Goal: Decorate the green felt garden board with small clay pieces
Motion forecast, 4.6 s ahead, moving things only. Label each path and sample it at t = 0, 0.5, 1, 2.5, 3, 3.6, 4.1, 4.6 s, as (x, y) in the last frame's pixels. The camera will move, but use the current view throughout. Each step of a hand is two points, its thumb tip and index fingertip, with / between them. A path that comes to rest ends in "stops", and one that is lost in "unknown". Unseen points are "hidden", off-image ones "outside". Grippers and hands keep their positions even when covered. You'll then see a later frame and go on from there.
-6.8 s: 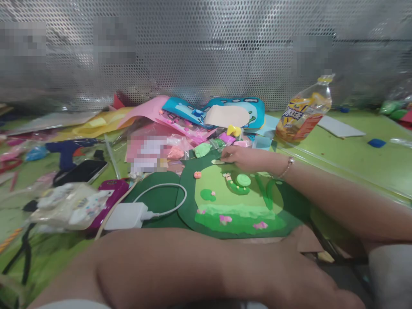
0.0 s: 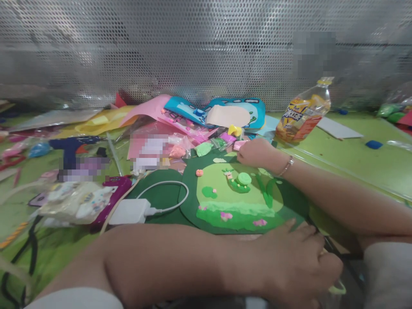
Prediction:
left hand: (320, 298)/(324, 265) (321, 298)/(325, 265) (320, 294)/(325, 262) (319, 297)/(325, 263) (322, 295)/(324, 259) stops
right hand: (240, 154)/(245, 154) (240, 156)/(244, 156) (241, 159)/(248, 159) (240, 154)/(244, 155) (243, 155)/(250, 156) (247, 154)/(253, 155) (249, 149)/(255, 153) (249, 150)/(256, 156)

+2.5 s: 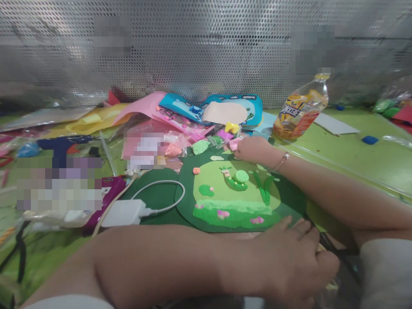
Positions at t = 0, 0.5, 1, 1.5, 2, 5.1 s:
plastic bag of yellow-green clay: (332, 289) (332, 283) (331, 284) (330, 285) (331, 285) (321, 276)
small pale green clay piece: hidden hidden (245, 156) (245, 155) (245, 155) (232, 157)
left hand: (316, 294)/(322, 259) (319, 292)/(321, 255) (317, 291)/(321, 255) (319, 292)/(322, 253) (319, 293)/(321, 252) (307, 279)/(309, 237)
right hand: (237, 152)/(242, 152) (241, 153)/(247, 154) (245, 152)/(251, 153) (246, 147)/(252, 150) (246, 148)/(253, 153) (241, 159)/(230, 161)

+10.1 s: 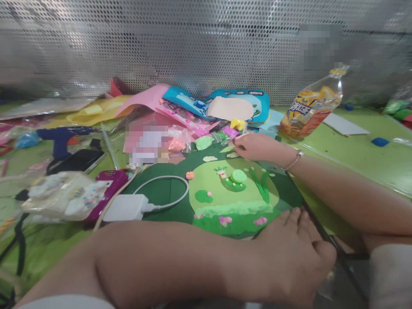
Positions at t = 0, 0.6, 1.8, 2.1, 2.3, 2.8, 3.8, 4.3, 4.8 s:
right hand: (235, 149)/(241, 153) (232, 155)/(243, 151) (234, 149)/(240, 151) (246, 153)/(232, 156) (247, 157)/(232, 159) (251, 155)/(237, 158) (251, 156)/(239, 158) (249, 153)/(234, 155) (243, 157)/(230, 162)

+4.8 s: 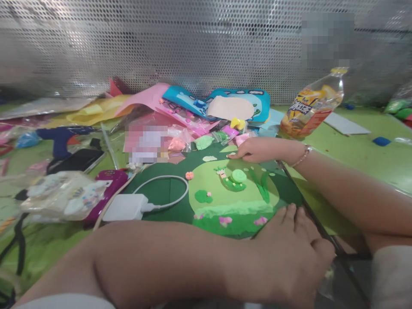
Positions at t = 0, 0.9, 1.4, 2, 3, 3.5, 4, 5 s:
plastic bag of yellow-green clay: (328, 276) (327, 276) (323, 277) (324, 271) (330, 253) (353, 233) (291, 135) (258, 160)
left hand: (311, 284)/(315, 241) (312, 282)/(317, 238) (315, 280)/(316, 236) (318, 283)/(315, 233) (357, 226)/(347, 222) (377, 202)/(356, 211) (297, 110)/(292, 122) (255, 139)/(255, 150)
right hand: (243, 156)/(230, 162) (251, 157)/(239, 159) unknown

